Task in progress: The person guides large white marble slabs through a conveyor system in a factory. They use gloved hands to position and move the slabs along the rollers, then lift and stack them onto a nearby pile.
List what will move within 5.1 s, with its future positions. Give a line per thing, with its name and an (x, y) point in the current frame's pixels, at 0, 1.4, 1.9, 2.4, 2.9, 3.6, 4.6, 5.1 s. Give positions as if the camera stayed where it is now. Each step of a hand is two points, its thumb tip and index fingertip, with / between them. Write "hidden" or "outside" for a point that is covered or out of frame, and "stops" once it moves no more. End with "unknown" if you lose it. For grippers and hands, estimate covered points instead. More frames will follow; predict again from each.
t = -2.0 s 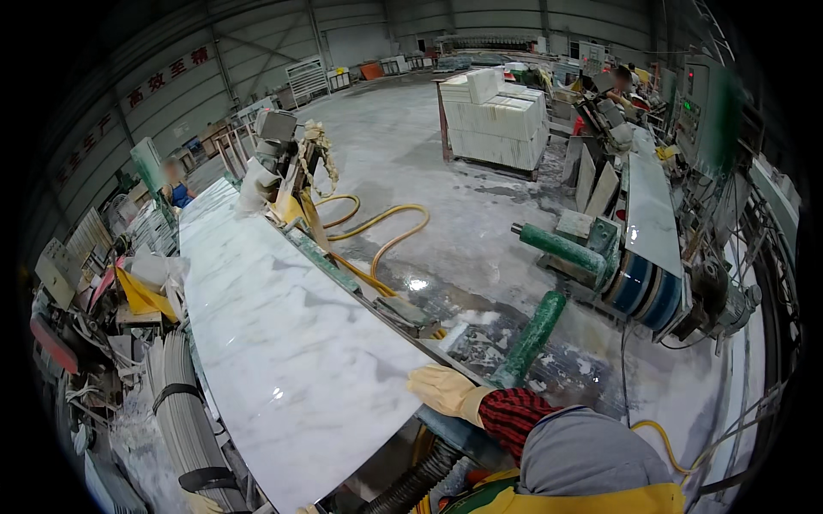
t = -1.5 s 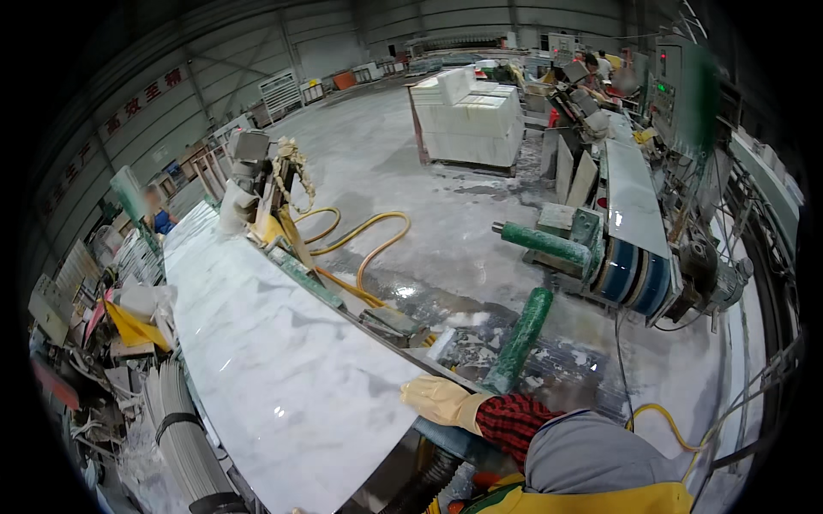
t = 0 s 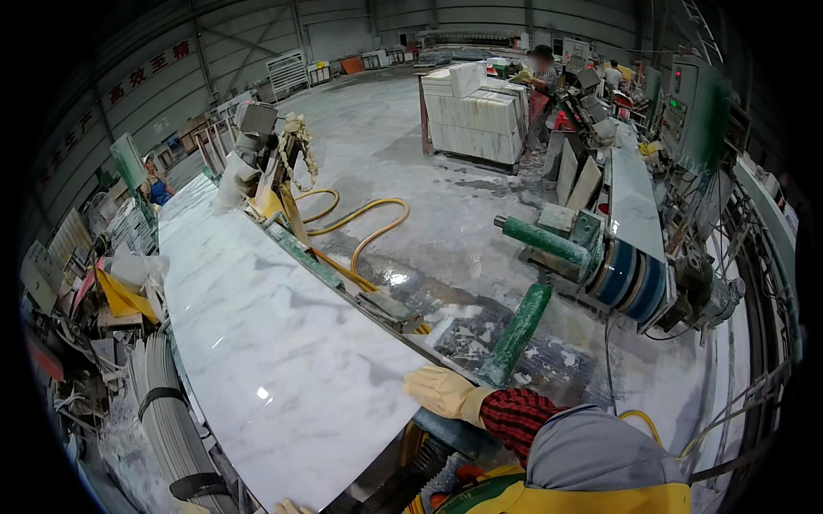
white marble slab: (312, 415) (318, 421) (319, 422) (321, 424) (322, 427) (326, 427) stops
left hand: (303, 509)/(286, 501) (309, 513)/(289, 504) outside/(289, 506) outside/(291, 508) stops
right hand: (421, 398)/(406, 388) (425, 399)/(412, 392) (427, 401)/(414, 394) (428, 402)/(416, 395) (431, 404)/(419, 397) (435, 406)/(425, 400) (439, 409)/(428, 403) (442, 412)/(430, 404)

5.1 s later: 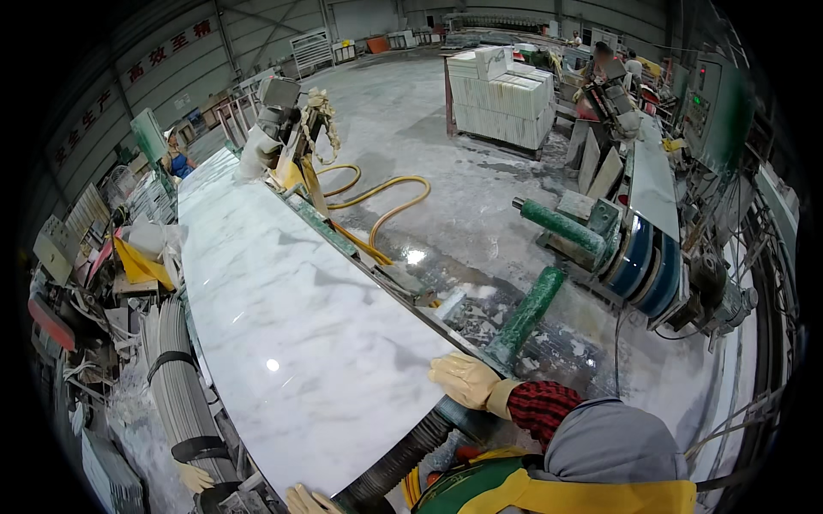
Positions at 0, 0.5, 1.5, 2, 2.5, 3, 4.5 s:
white marble slab: (334, 397) (336, 399) (343, 413) (342, 416) (344, 418) (353, 407) (433, 448)
left hand: (316, 493)/(298, 485) (318, 496)/(301, 487) (325, 499)/(309, 490) (329, 500)/(313, 492) (329, 503)/(313, 496) (320, 500)/(303, 493) (362, 488)/(350, 490)
right hand: (445, 385)/(434, 376) (448, 386)/(437, 377) (457, 389)/(446, 380) (458, 390)/(447, 381) (460, 394)/(447, 384) (443, 427)/(431, 411) (454, 487)/(449, 488)

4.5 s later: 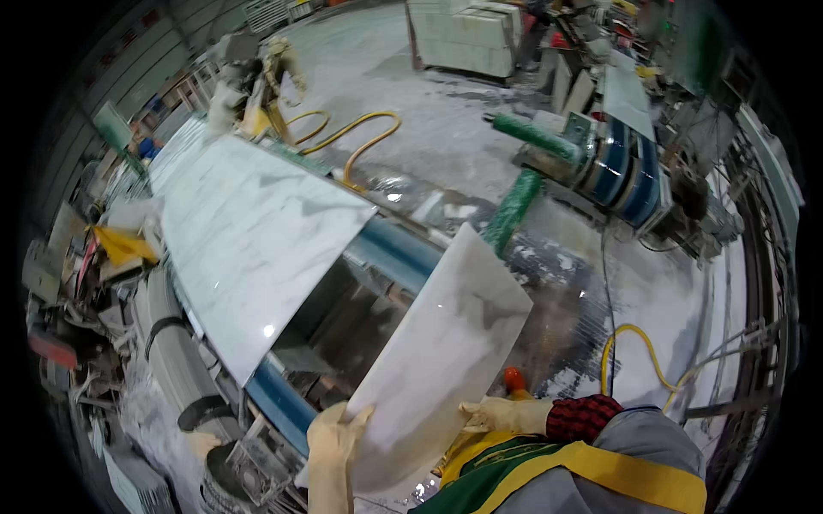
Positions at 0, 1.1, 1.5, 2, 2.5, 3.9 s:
white marble slab: (431, 360) (616, 208) (619, 193) (618, 180) (616, 175) (621, 169)
left hand: (363, 410)/(351, 416) (578, 207)/(562, 223) (586, 185)/(571, 198) (588, 172)/(578, 181) (584, 167)/(580, 175) (604, 168)/(605, 155)
right hand: (459, 404)/(454, 407) (641, 232)/(648, 221) (647, 218)/(646, 203) (643, 220)/(636, 229) (643, 209)/(635, 226) (637, 240)/(640, 221)

